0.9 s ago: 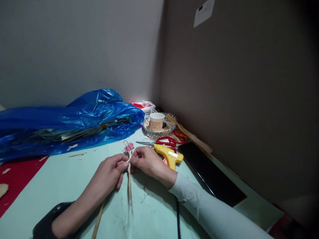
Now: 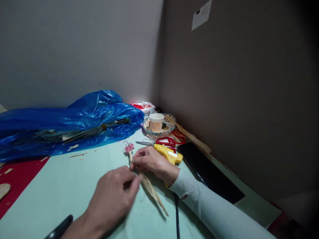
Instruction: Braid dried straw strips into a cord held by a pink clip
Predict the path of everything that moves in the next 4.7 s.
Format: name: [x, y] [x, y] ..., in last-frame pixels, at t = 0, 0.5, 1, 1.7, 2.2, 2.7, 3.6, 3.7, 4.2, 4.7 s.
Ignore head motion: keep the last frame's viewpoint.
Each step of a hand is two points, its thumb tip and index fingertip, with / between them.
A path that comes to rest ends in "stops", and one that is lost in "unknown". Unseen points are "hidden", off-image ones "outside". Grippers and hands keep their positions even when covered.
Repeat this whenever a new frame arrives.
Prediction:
straw braid with pink clip: [132, 163] [131, 162] [130, 161] [127, 162] [128, 164] [130, 163] [131, 157] [131, 154] [105, 179] [90, 203]
left hand: [137, 174]/[132, 189] [137, 161]/[132, 169] [133, 163]/[128, 170] [130, 169]/[128, 171] [131, 168]/[126, 174] [131, 166]/[128, 176] [131, 142]/[131, 142] [131, 139]/[131, 141] [102, 175]/[108, 156] [89, 210]/[91, 199]
right hand: [134, 162]/[135, 165] [133, 163]/[133, 169] [138, 166]/[137, 167] [128, 168]/[131, 174] [130, 162]/[133, 170] [134, 163]/[132, 172] [135, 162]/[129, 170] [134, 158]/[129, 166] [105, 187]/[106, 213] [92, 220]/outside

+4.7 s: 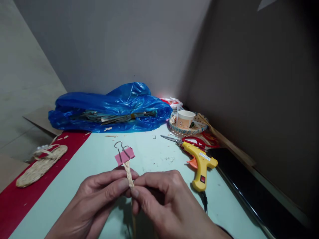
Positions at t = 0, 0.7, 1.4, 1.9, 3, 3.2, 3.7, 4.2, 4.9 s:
straw braid with pink clip: [129, 176] [127, 182] [131, 171] [131, 173] [126, 174] [126, 175] [131, 174] [126, 178] [156, 153]
left hand: [129, 182]/[127, 173] [131, 166]/[128, 161] [136, 177]/[139, 169] [134, 174]/[137, 166] [136, 177]/[131, 180] [135, 176]/[129, 181] [132, 170]/[131, 165] [117, 158]/[119, 157] [156, 135]/[155, 141]
right hand: [132, 190]/[132, 214] [133, 194]/[131, 220] [136, 181]/[138, 206] [132, 180]/[128, 199] [130, 185]/[133, 199] [130, 188]/[132, 197] [132, 183]/[132, 198] [131, 188]/[131, 202] [156, 159]/[156, 165]

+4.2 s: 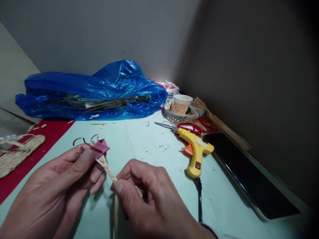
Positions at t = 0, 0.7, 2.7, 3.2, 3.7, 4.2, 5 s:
straw braid with pink clip: [108, 171] [147, 141] [151, 139] [152, 141] [150, 141] stops
left hand: [98, 148]/[100, 147] [148, 121]/[148, 128] [153, 144]/[148, 151] [159, 143]/[150, 149] [156, 143]/[146, 152] [158, 143]/[149, 152] [153, 165]/[158, 175]
right hand: [114, 183]/[115, 198] [148, 147]/[148, 154] [156, 145]/[154, 152] [166, 150]/[159, 152] [154, 168]/[145, 163] [152, 144]/[150, 152] [156, 147]/[150, 154]

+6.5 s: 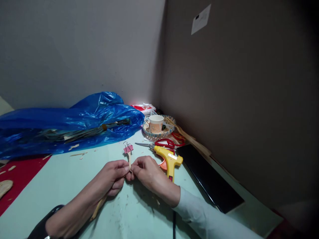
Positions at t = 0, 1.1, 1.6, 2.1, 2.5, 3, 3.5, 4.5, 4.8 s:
left hand: [134, 168]/[129, 175] [132, 170]/[126, 176] [133, 170]/[128, 177] [134, 174]/[131, 175] [135, 172]/[131, 178] [132, 185]/[136, 192] [129, 166]/[128, 173] [133, 173]/[126, 179] [132, 173]/[127, 178]
right hand: [134, 168]/[129, 178] [131, 180]/[130, 183] [137, 161]/[134, 164] [132, 169]/[132, 172] [130, 168]/[133, 177] [133, 172]/[131, 177] [132, 171]/[129, 179] [131, 180]/[130, 182] [133, 192]/[125, 184]

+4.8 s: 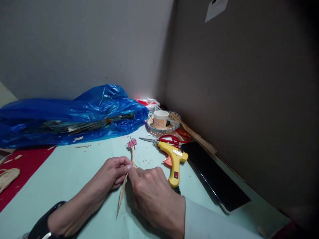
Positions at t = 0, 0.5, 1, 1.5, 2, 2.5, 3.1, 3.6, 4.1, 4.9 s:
long dried straw strip: [195, 135] [195, 135] [195, 135] [195, 135] [195, 135] [195, 135] [195, 135] [195, 135] [191, 128] [190, 126]
dried straw strip: [206, 144] [206, 144] [206, 144] [206, 144] [206, 144] [206, 144] [206, 144] [206, 144] [193, 131] [196, 149]
left hand: [136, 167]/[131, 172] [137, 166]/[131, 174] [139, 168]/[134, 175] [135, 170]/[131, 177] [135, 177]/[136, 187] [135, 164]/[133, 173] [136, 164]/[133, 174] unknown
right hand: [138, 186]/[129, 178] [144, 159]/[140, 166] [138, 172]/[137, 173] [136, 164]/[137, 171] [138, 169]/[136, 173] [136, 168]/[136, 170] [136, 169]/[134, 182] [140, 178]/[139, 176] [201, 134]/[198, 135] [199, 129]/[194, 132]

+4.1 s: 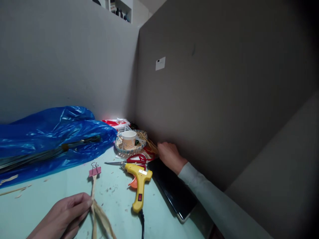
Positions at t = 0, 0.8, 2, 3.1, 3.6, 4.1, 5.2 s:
long dried straw strip: [156, 146] [151, 146] [116, 228] outside [95, 187] [123, 225] outside
dried straw strip: [158, 149] [156, 166] [103, 200] [144, 154] [162, 166] stops
left hand: [96, 195]/[84, 215] [101, 196]/[94, 209] [98, 196]/[88, 212] [98, 201]/[85, 215] [98, 199]/[88, 215] [95, 192]/[87, 212] [94, 194]/[91, 211]
right hand: [162, 150]/[160, 152] [156, 149]/[153, 151] [105, 201]/[112, 206] [141, 159]/[139, 157] [96, 192]/[96, 193] [103, 191]/[105, 197] [97, 205]/[103, 207]

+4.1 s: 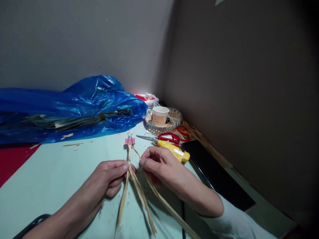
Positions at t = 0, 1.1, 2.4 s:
long dried straw strip: [160, 198] [135, 208] [106, 213]
left hand: [132, 161]/[126, 177] [131, 162]/[129, 177] [131, 168]/[128, 179]
right hand: [141, 162]/[142, 168] [135, 174]/[139, 176] [133, 172]/[132, 173]

